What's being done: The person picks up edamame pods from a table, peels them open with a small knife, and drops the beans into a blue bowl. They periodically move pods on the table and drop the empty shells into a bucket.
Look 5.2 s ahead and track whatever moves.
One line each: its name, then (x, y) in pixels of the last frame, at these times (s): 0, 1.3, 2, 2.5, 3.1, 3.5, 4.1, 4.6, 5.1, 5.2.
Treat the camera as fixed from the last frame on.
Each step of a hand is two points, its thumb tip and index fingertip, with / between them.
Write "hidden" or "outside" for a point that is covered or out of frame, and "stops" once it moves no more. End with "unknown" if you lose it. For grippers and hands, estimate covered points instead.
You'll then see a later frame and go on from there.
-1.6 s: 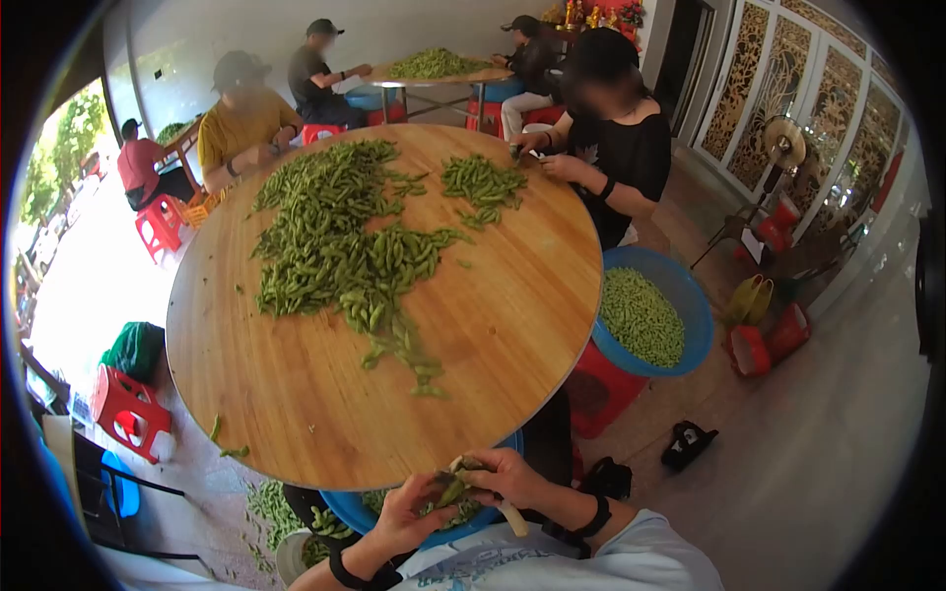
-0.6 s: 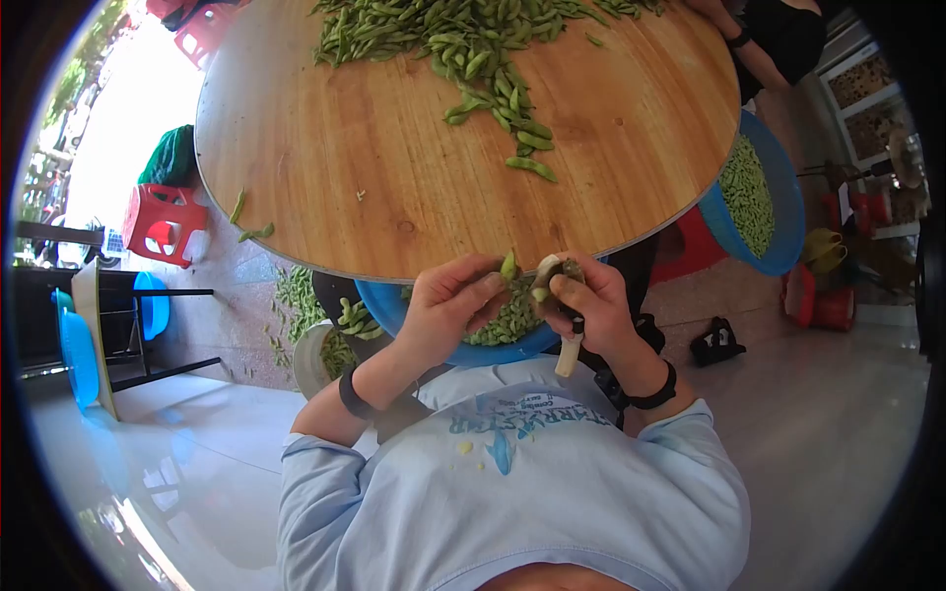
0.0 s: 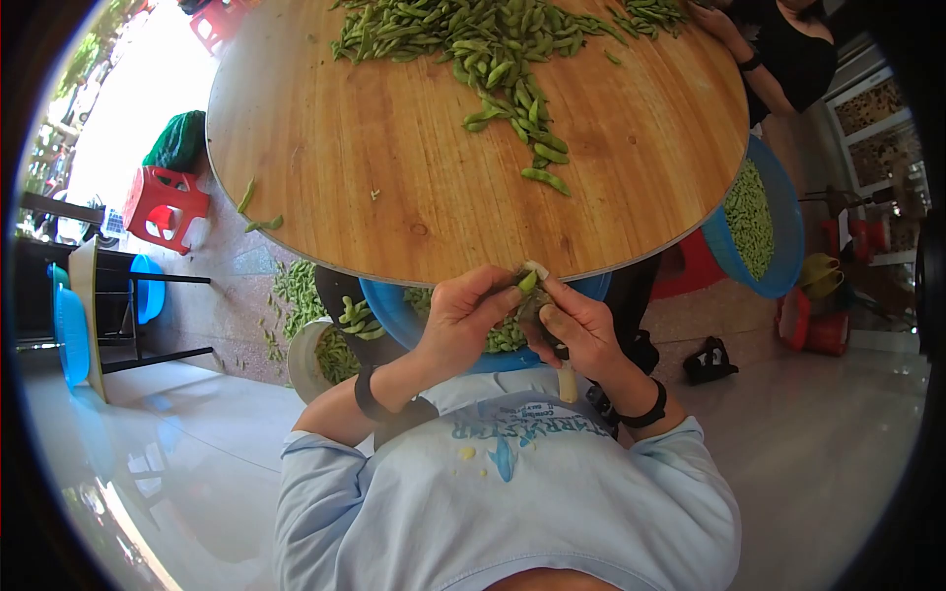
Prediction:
small knife with cream handle: (563, 356) (567, 317) (591, 327) (568, 331) (577, 354) (570, 354) (570, 346) (565, 295) (560, 333) (556, 312)
long green edamame pod: (545, 179) (545, 179) (556, 251) (538, 261) (529, 294) (536, 287) (533, 278) (535, 295) (528, 292) (526, 296)
left hand: (513, 297)/(519, 292) (437, 281)/(451, 256) (541, 261)/(551, 261) (518, 264)/(526, 261) (519, 304)/(517, 278) (514, 301)/(516, 284) (513, 284)/(523, 291) (518, 313)/(528, 293) (506, 302)/(504, 281) (507, 303)/(505, 285)
right hand: (547, 309)/(525, 270) (541, 321)/(537, 292) (589, 265)/(560, 231) (558, 277)/(535, 248) (565, 291)/(537, 275) (554, 290)/(531, 287) (553, 301)/(531, 275) (537, 299)/(549, 274) (523, 308)/(527, 287) (518, 313)/(525, 291)

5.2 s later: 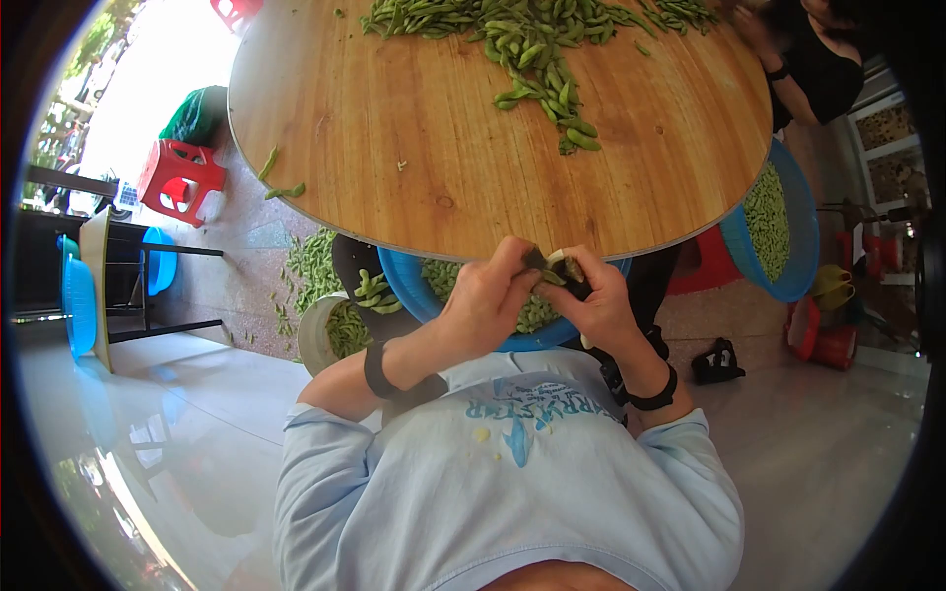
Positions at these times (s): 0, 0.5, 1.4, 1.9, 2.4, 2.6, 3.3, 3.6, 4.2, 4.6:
small knife with cream handle: (579, 293) (575, 288) (578, 353) (575, 349) (576, 319) (577, 309) (603, 289) (604, 293) (581, 305) (566, 306)
long green edamame pod: (550, 275) (546, 288) (541, 284) (540, 286) (542, 300) (547, 304) hidden hidden hidden hidden
small handful of edamame pods: hidden hidden hidden hidden hidden (514, 97) (533, 98) (523, 107) (500, 125) (549, 211)
left hand: (531, 280)/(530, 261) (528, 311)/(535, 275) (526, 292)/(531, 282) (530, 295)/(532, 284) (531, 290)/(536, 288) (530, 290)/(536, 286) (543, 137)/(549, 133) (571, 158)/(573, 146) (514, 145)/(503, 122) (540, 221)/(547, 212)
right hand: (542, 291)/(550, 270) (553, 287)/(558, 269) (555, 310)/(537, 267) (554, 311)/(534, 267) (545, 307)/(536, 274) (550, 305)/(546, 278) (607, 229)/(588, 224) (612, 231)/(594, 234) (582, 241)/(561, 230) (565, 235)/(543, 216)

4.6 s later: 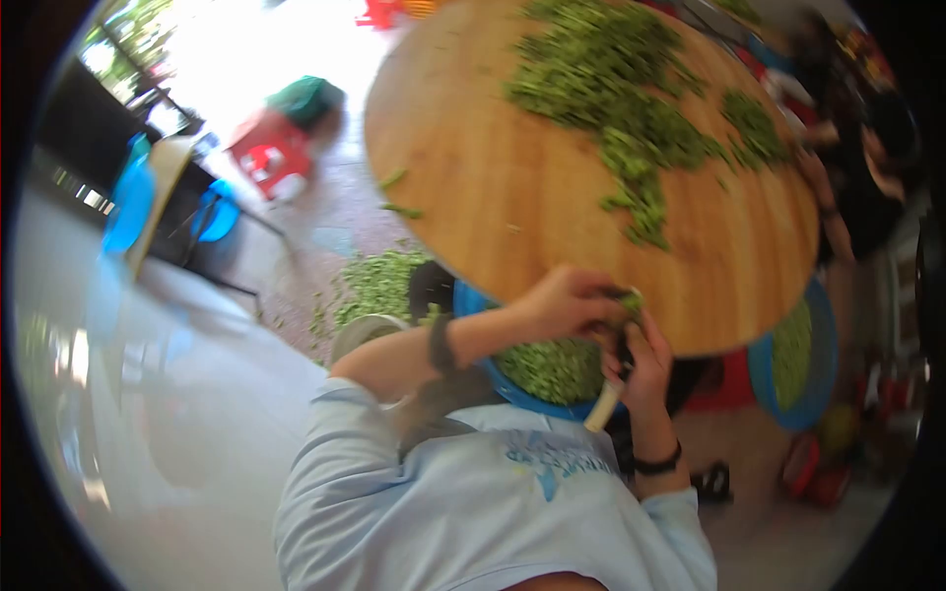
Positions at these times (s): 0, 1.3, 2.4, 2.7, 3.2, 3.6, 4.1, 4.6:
small knife with cream handle: (619, 378) (621, 380) (622, 389) (618, 389) (624, 395) (633, 361) (611, 372) (603, 387)
small handful of edamame pods: (630, 301) (620, 312) (619, 321) (617, 326) (616, 330) (611, 334) (593, 364) (456, 266)
left hand: (621, 307)/(625, 302) (607, 316)/(614, 310) (601, 327)/(606, 325) (596, 328)/(596, 321) (598, 330)/(603, 331) (592, 337)/(595, 340) (580, 363)/(576, 374) (448, 285)/(448, 276)
right hand: (634, 323)/(621, 304) (621, 340)/(616, 301) (625, 343)/(614, 307) (621, 342)/(608, 316) (626, 347)/(606, 329) (608, 345)/(623, 317) (597, 369)/(601, 344) (591, 381)/(591, 369)

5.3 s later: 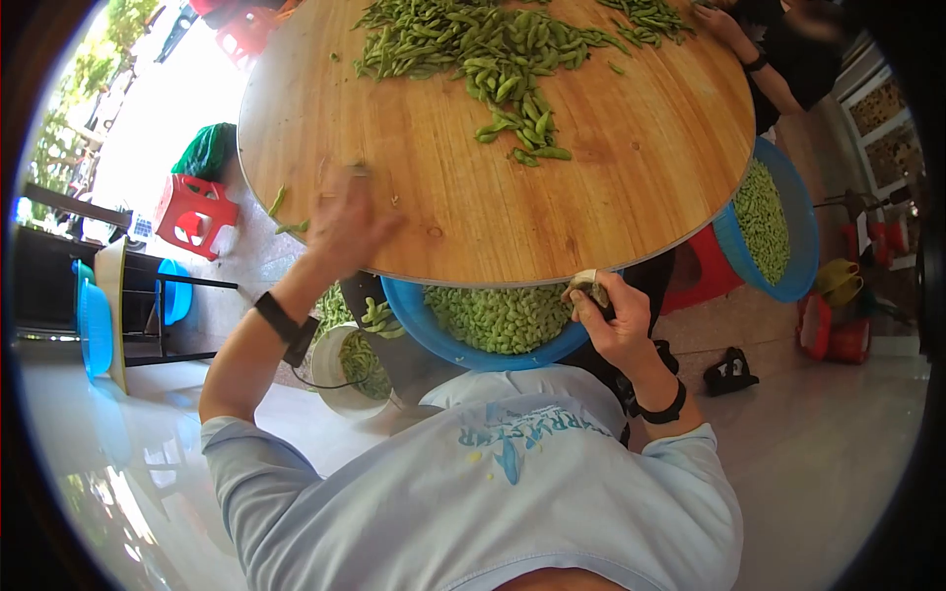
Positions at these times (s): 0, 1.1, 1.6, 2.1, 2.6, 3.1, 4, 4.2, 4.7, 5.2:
small knife with cream handle: (600, 304) (598, 270) (590, 271) (592, 270) (592, 271) (592, 271) (599, 271) (594, 271) (592, 271) (552, 328)
edamame shell scraps: hidden hidden hidden hidden (438, 295) (431, 262) (417, 192) (388, 185) (330, 173) (330, 173)
curved green edamame pod: (553, 152) (553, 152) (553, 152) (553, 152) (553, 152) (553, 152) (553, 152) (553, 152) (505, 144) (512, 255)
left hand: (389, 217)/(366, 172) (385, 315)/(394, 297) (426, 265)/(435, 253) (444, 277)/(451, 264) (449, 305)/(453, 283) (342, 325)/(344, 310) (403, 204)/(402, 195) (376, 181)/(387, 163) (506, 171)/(514, 155) (505, 259)/(512, 261)
right hand: (573, 298)/(579, 282) (591, 215)/(582, 207) stops

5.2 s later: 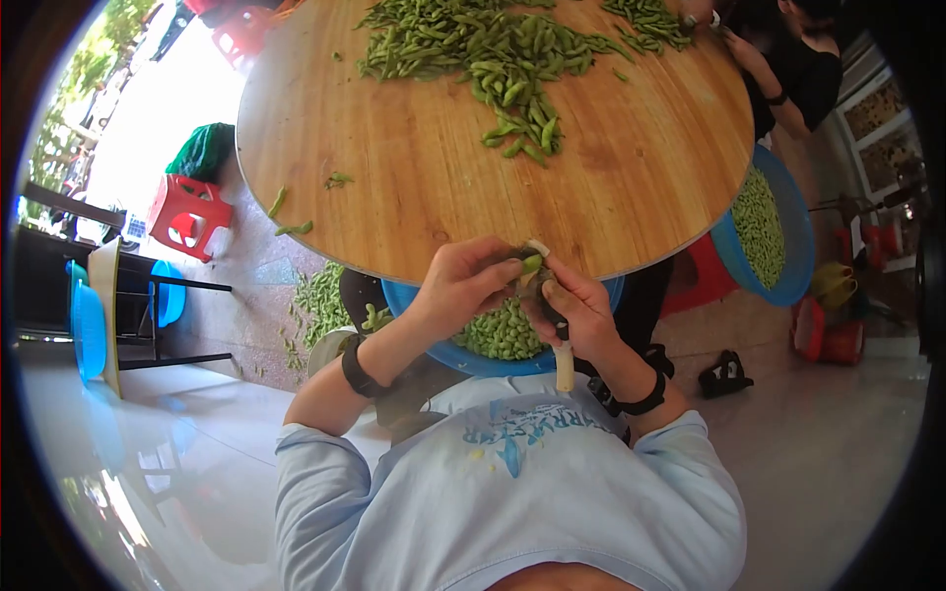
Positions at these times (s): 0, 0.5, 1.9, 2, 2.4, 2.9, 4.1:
small knife with cream handle: (562, 335) (559, 337) (555, 320) (551, 312) (538, 319) (567, 352) (543, 335)
curved green edamame pod: (529, 264) (526, 274) (523, 312) (520, 307) (517, 306) hidden hidden
green edamame pod: hidden hidden hidden hidden (509, 144) (509, 144) (519, 256)
left hand: (516, 267)/(522, 268) (514, 273)/(519, 265) (517, 325)/(524, 320) (513, 320)/(518, 310) (507, 328)/(508, 290) (404, 274)/(397, 271) (508, 269)/(503, 258)
right hand: (552, 283)/(526, 258) (550, 291)/(526, 260) (537, 317)/(541, 295) (537, 313)/(541, 292) (527, 319)/(531, 297) (551, 300)/(545, 303) (535, 279)/(512, 251)

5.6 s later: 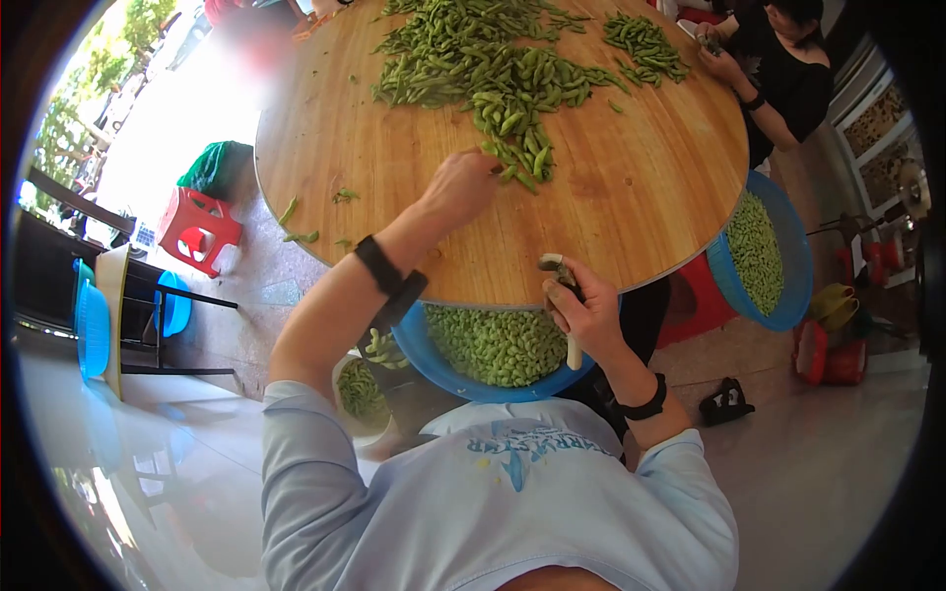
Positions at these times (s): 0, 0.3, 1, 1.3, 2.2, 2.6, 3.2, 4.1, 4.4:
small knife with cream handle: (571, 316) (573, 318) (531, 344) (532, 344) (562, 381) (551, 377) (540, 338) (576, 348) (582, 347)
few green edamame pods: (504, 173) (499, 170) (506, 265) (507, 275) (540, 303) (536, 302) (534, 333) (376, 217) (376, 217)
left hand: (498, 181)/(494, 173) (498, 182)/(492, 172) (497, 280)/(491, 255) (497, 287)/(485, 255) (529, 322)/(522, 310) (527, 309)/(527, 300) (526, 336)/(536, 318) (524, 195)/(526, 182) (530, 211)/(528, 196)
right hand: (551, 286)/(542, 265) (553, 287)/(543, 266) (523, 288)/(501, 265) (522, 295)/(500, 271) (550, 321)/(535, 322) (548, 321)/(531, 309) (542, 347)/(529, 327) (560, 308)/(548, 279) (573, 297)/(561, 271)

